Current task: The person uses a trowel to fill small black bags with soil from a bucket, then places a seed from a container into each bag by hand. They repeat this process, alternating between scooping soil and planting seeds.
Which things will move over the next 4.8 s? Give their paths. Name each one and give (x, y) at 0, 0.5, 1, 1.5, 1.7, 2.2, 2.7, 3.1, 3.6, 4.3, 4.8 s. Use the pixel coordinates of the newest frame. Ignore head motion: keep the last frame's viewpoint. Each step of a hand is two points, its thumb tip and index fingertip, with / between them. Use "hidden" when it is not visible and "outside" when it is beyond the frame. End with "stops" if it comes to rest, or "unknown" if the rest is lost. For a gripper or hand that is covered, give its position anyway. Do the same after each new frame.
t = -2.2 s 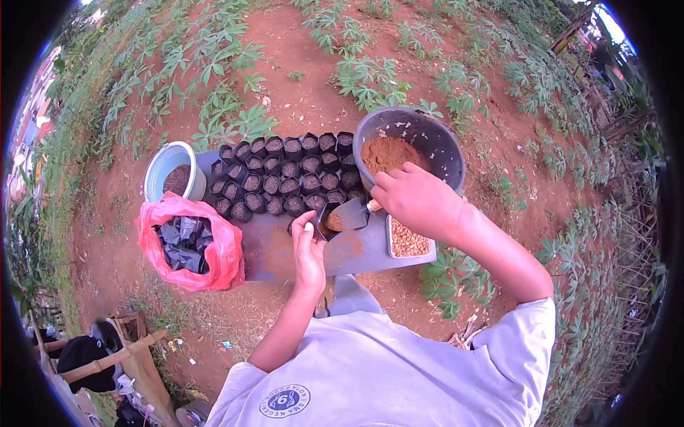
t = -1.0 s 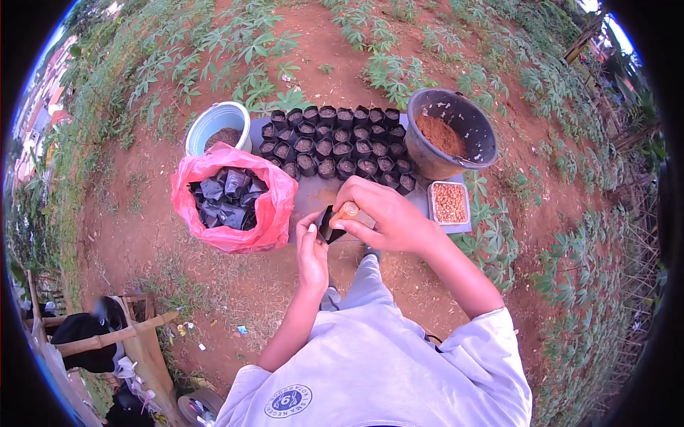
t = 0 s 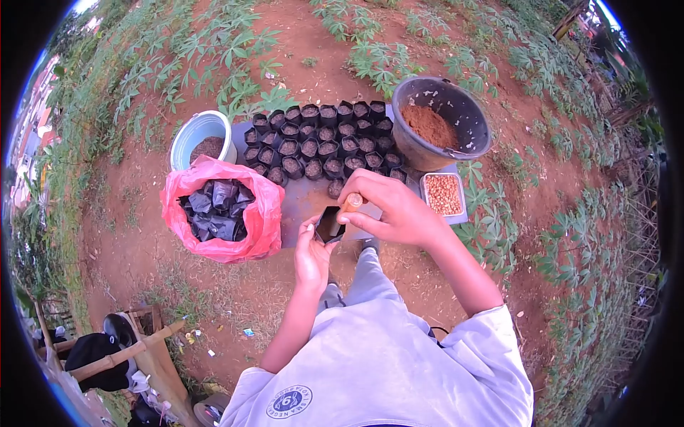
small trowel with wooden handle: (343, 215) (464, 142) (468, 121) (446, 119) (444, 126) (437, 113) (432, 118) (430, 118) (432, 125) (436, 131) (437, 120)
small black planting bag: (329, 225) (363, 183) (394, 143) (400, 142) (399, 137) (406, 119) (395, 129) (407, 128) (410, 132) (414, 137) (409, 141)
left hand: (308, 226)/(319, 215) (344, 178)/(354, 173) (380, 132)/(384, 132) (388, 134)/(391, 133) (387, 127)/(391, 129) (394, 107)/(399, 111) (382, 121)/(386, 120) (395, 119)/(399, 120) (398, 124)/(402, 124) (401, 130)/(406, 129) (396, 134)/(398, 131)
right hand: (346, 220)/(347, 202) (484, 145)/(489, 136) (481, 125)/(482, 118) (460, 124)/(459, 116) (463, 132)/(455, 122) (456, 118)/(451, 112) (448, 118)/(444, 114) (447, 119)/(442, 114) (451, 128)/(444, 122) (456, 134)/(447, 130) (459, 123)/(451, 119)

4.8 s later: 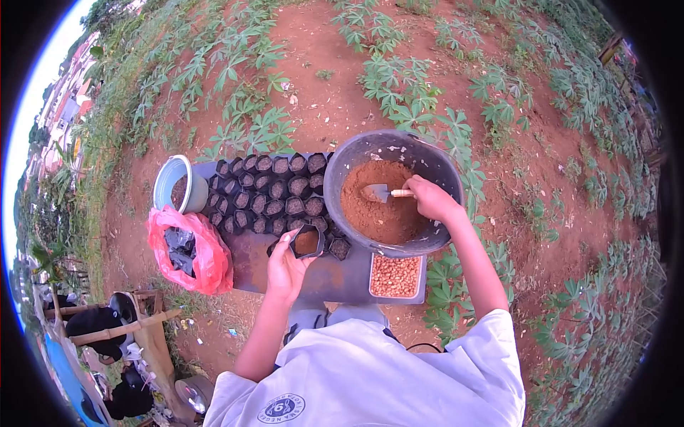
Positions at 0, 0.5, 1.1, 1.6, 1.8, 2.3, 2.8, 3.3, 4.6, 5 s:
small trowel with wooden handle: (389, 193) (370, 214) (253, 297) (205, 339) (188, 358) (193, 372) (197, 362) (208, 354) (204, 345) (264, 320)
small black planting bag: (307, 242) (290, 248) (240, 288) (218, 322) (214, 330) (223, 334) (225, 329) (231, 328) (245, 313) (280, 292)
left hand: (286, 237)/(299, 228) (269, 242)/(281, 234) (221, 286)/(231, 278) (204, 321)/(211, 311) (199, 327)/(208, 320) (208, 330)/(217, 324) (210, 326)/(218, 318) (215, 323)/(224, 315) (229, 306)/(240, 300) (264, 285)/(276, 277)
right hand: (420, 198)/(409, 193) (412, 222)/(393, 210) (291, 308)/(270, 294) (228, 350)/(211, 333) (197, 362)/(182, 345) (200, 375)/(198, 369) (202, 365)/(202, 359) (213, 351)/(213, 347) (219, 355)/(209, 350) (277, 328)/(265, 322)

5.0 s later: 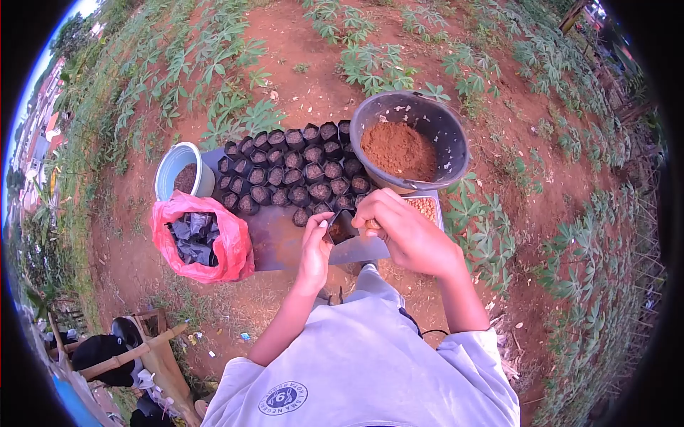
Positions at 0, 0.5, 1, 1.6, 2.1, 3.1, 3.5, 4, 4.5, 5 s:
small trowel with wooden handle: (359, 225) (427, 171) (443, 141) (421, 147) (423, 149) (397, 126) (390, 131) (387, 138) (390, 146) (392, 151)
small black planting bag: (340, 227) (388, 191) (383, 182) (370, 189) (371, 186) (337, 163) (329, 164) (336, 167) (348, 186) (360, 199)
left hand: (323, 223)/(333, 214) (373, 185)/(379, 177) (369, 180)/(374, 173) (357, 186)/(358, 181) (359, 185)/(361, 178) (322, 160)/(329, 155) (313, 161)/(321, 155) (320, 164)/(327, 159) (332, 185)/(338, 176) (343, 198)/(348, 189)
right hand: (371, 234)/(365, 223) (445, 180)/(440, 167) (463, 144)/(462, 129) (433, 153)/(433, 144) (446, 153)/(434, 141) (422, 134)/(411, 122) (414, 137)/(403, 126) (410, 145)/(400, 135) (414, 155)/(403, 144) (414, 166)/(401, 154)

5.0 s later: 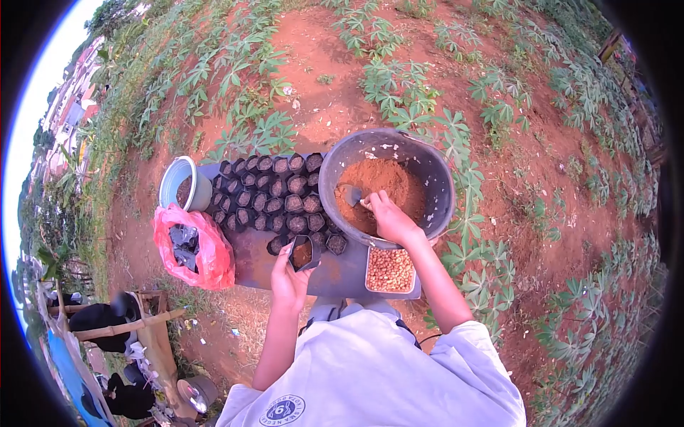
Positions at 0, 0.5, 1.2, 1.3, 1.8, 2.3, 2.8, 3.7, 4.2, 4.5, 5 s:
small trowel with wooden handle: (360, 200) (359, 205) (365, 209) (369, 208) (391, 213) (330, 267) (227, 329) (230, 360) (245, 339) (263, 315) (287, 285)
small black planting bag: (303, 253) (310, 252) (307, 246) (308, 245) (325, 243) (307, 258) (264, 303) (248, 337) (262, 318) (280, 300) (301, 272)
left hand: (285, 251)/(294, 241) (290, 247)/(300, 239) (288, 241)/(298, 234) (291, 240)/(300, 233) (307, 238)/(317, 230) (292, 257)/(300, 246) (248, 301)/(257, 289) (232, 331)/(241, 321) (249, 313)/(260, 304) (268, 295)/(280, 287) (280, 268)/(299, 256)
right hand: (382, 218)/(370, 203) (378, 217)/(368, 206) (390, 218)/(381, 209) (396, 217)/(387, 208) (430, 222)/(419, 212) (379, 272)/(365, 265) (240, 339)/(233, 322) (241, 361)/(234, 356) (252, 339)/(250, 332) (263, 314)/(266, 305) (289, 283)/(292, 274)

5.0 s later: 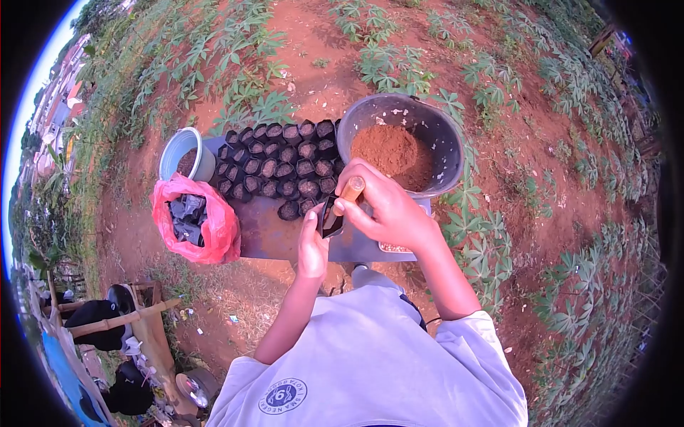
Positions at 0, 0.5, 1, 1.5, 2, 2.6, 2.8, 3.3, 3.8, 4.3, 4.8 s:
small trowel with wooden handle: (340, 206) (378, 179) (425, 158) (402, 132) (399, 144) (404, 149) (402, 148) (397, 152) stops
small black planting bag: (330, 218) (346, 201) (337, 187) (341, 157) (326, 152) (320, 158) (319, 162) (320, 173) (329, 183) (319, 199) (301, 181)
left hand: (309, 214)/(327, 202) (324, 194)/(341, 184) (315, 182)/(329, 175) (322, 148)/(335, 144) (312, 142)/(325, 140) (304, 149)/(318, 146) (303, 154)/(316, 150) (303, 167)/(316, 161) (311, 176)/(323, 170) (300, 193)/(312, 185) (284, 175)/(297, 170)
right hand: (342, 204)/(346, 192) (390, 181)/(391, 167) (447, 165)/(449, 157) (418, 145)/(416, 131) (415, 152)/(413, 144) (421, 154)/(418, 149) (419, 155)/(417, 147) (413, 159)/(411, 151) (414, 164)/(408, 157) (414, 161)/(408, 153) (410, 166)/(408, 153)

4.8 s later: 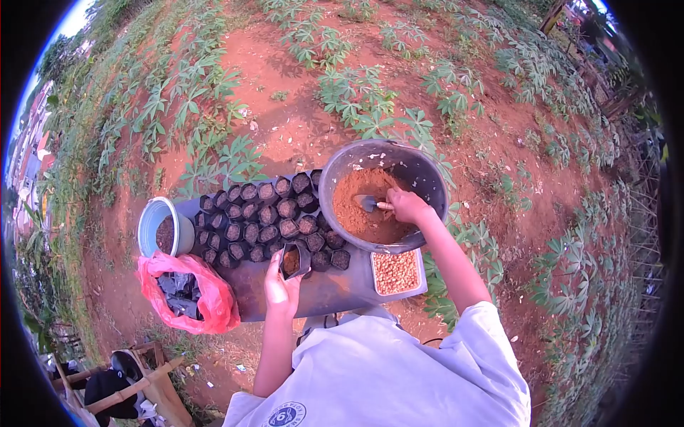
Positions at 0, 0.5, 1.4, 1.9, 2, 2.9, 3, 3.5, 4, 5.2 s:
small trowel with wooden handle: (377, 204) (380, 207) (377, 199) (386, 202) (387, 203) (329, 247) (318, 255) (280, 271) (260, 283) (410, 203)
small black planting bag: (294, 259) (279, 257) (312, 254) (310, 257) (307, 258) (289, 262) (283, 265) (270, 274) (270, 276) (323, 246)
left hand: (275, 256)/(287, 248) (262, 250)/(273, 244) (291, 252)/(304, 242) (290, 254)/(303, 245) (287, 254)/(300, 245) (270, 257)/(284, 249) (263, 260)/(276, 251) (251, 273)/(261, 262) (248, 272)/(259, 262) (303, 240)/(314, 234)
right hand: (396, 213)/(391, 199) (396, 214)/(394, 205) (396, 200)/(391, 193) (408, 205)/(401, 197) (410, 207)/(404, 200) (366, 252)/(353, 241) (354, 257)/(340, 245) (313, 271)/(298, 264) (282, 289)/(278, 278) (431, 212)/(427, 201)

